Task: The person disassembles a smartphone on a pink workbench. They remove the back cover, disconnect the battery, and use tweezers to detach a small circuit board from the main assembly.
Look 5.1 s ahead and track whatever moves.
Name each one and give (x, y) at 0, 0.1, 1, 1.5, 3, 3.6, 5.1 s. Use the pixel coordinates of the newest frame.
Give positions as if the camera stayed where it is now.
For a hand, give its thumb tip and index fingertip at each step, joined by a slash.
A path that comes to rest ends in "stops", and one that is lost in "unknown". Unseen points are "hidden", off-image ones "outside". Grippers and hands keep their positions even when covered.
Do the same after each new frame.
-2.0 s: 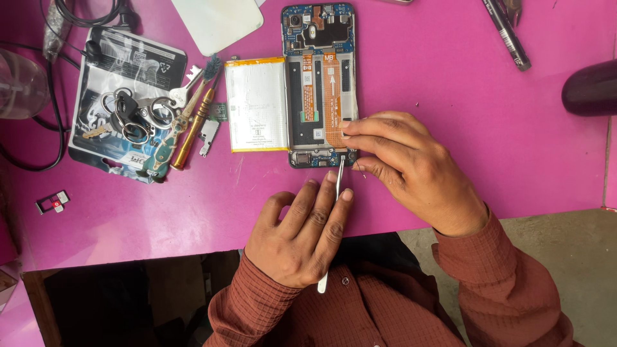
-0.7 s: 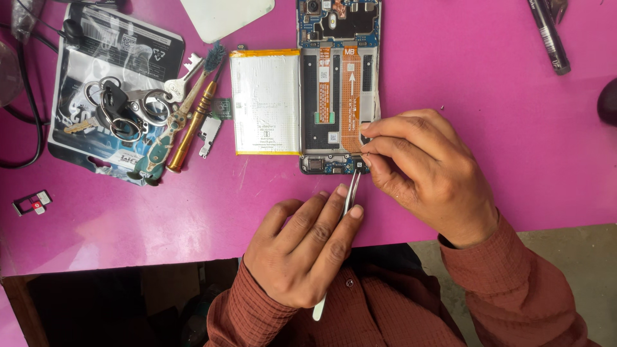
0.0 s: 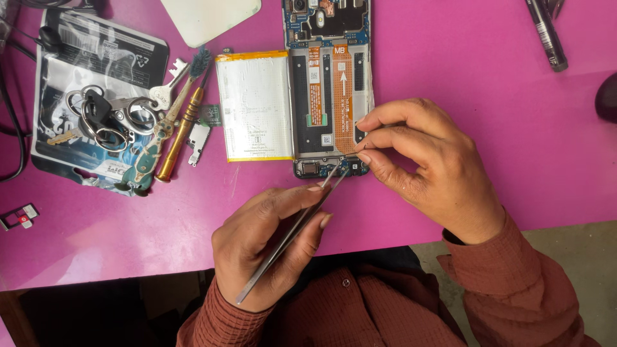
silver metal tweezers: (291, 234) (296, 238) (322, 250) (292, 259) (266, 211) (286, 204) (313, 212)
left hand: (326, 219)/(314, 189) (330, 220)/(318, 192) (350, 227)/(340, 205) (316, 229)/(306, 213) (305, 205)/(300, 176) (312, 182)/(304, 166) (322, 217)/(325, 204)
right hand: (362, 156)/(366, 145) (361, 157)/(365, 145) (357, 159)/(362, 149) (356, 160)/(358, 147) (340, 179)/(338, 148) stops

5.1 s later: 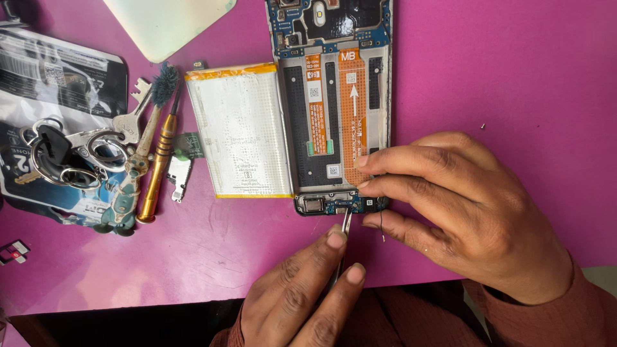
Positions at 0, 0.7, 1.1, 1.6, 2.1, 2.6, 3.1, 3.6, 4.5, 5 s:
silver metal tweezers: (336, 274) (333, 278) (331, 294) (321, 315) (323, 321) (325, 317) (282, 328) (225, 273) (259, 248) (260, 239)
small blue circuit board: (353, 204) (353, 204) (353, 204) (353, 204) (353, 200) (381, 221) (335, 141) (335, 141) outside outside
left hand: (349, 276)/(352, 266) (333, 267)/(350, 236) (334, 271)/(350, 239) (336, 278)/(350, 245) (337, 276)/(352, 245) (330, 260)/(352, 250) (305, 265)/(300, 247) (258, 238)/(220, 197) (261, 243)/(258, 202) (273, 232)/(245, 208)
right hand: (369, 222)/(366, 187) (366, 213)/(362, 178) (369, 215)/(363, 181) (370, 199)/(368, 186) (370, 191)/(366, 178) (371, 190)/(367, 177) (376, 201)/(374, 187) (395, 165)/(391, 109) outside outside

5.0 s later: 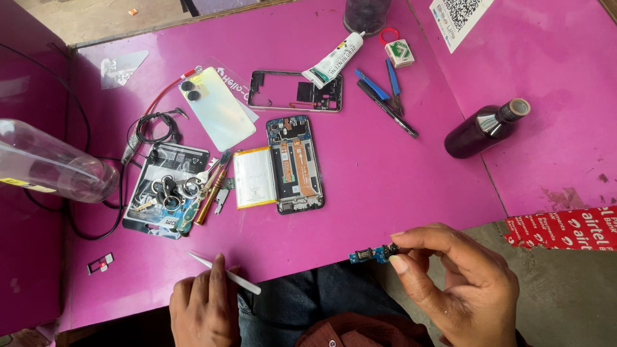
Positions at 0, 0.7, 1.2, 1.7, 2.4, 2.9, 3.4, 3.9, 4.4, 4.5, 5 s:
silver metal tweezers: (225, 273) (222, 233) stops
small blue circuit board: (374, 254) (357, 276) (352, 281) (347, 288) (336, 289) (350, 284) (343, 279) (341, 271) (340, 268) (341, 268) (342, 274)
left hand: (232, 276)/(218, 255) (320, 302)/(302, 270) (331, 291)/(328, 270) (335, 299)/(327, 286) (335, 293)/(326, 280) (333, 296)/(330, 280) (323, 292)/(327, 282) (321, 289)/(326, 278) (323, 290)/(325, 281) (324, 291)/(325, 281) (321, 299)/(322, 291)
right hand: (395, 263)/(399, 238) (384, 281)/(391, 256) (383, 289)/(392, 277) (362, 301)/(373, 272) (359, 297)/(364, 282) (358, 296)/(363, 280) (357, 288)/(354, 274) (353, 277)/(351, 267) (357, 274)/(349, 269) (358, 274)/(350, 270) (360, 284)/(354, 276)

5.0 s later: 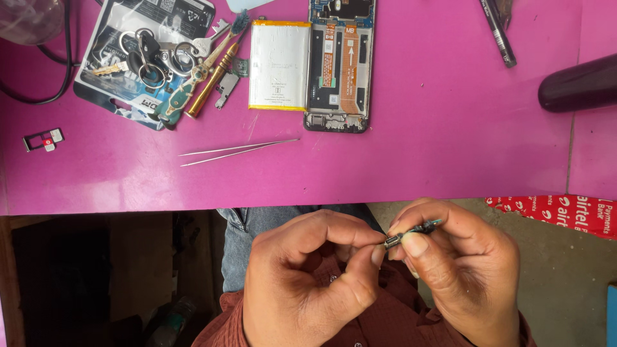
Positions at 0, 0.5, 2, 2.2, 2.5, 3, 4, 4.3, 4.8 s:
small blue circuit board: (414, 232) (416, 252) hidden hidden hidden hidden (344, 122) (341, 129) (333, 137)
small black rubber gasket: hidden hidden hidden hidden hidden hidden (294, 115) (216, 122) (205, 98)
right hand: (411, 237)/(401, 226) (399, 264)/(403, 244) unknown

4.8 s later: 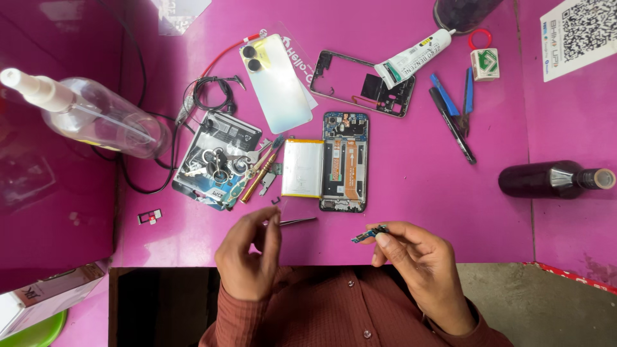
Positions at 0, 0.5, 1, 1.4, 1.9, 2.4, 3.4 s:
small blue circuit board: (369, 234) (373, 227) (367, 231) (362, 232) (358, 238) (352, 236) (391, 235)
left hand: (278, 221)/(277, 208) (363, 240)/(367, 214) (359, 241)/(357, 217) (348, 233)/(347, 222) (340, 234)/(347, 229) (340, 231)/(345, 225) (263, 222)/(260, 211)
right hand: (382, 239)/(369, 230) (378, 240)/(365, 222) (370, 242)/(370, 226) (373, 241)/(365, 229) (377, 236)/(362, 232) (362, 235)/(360, 224) (390, 237)/(397, 227)

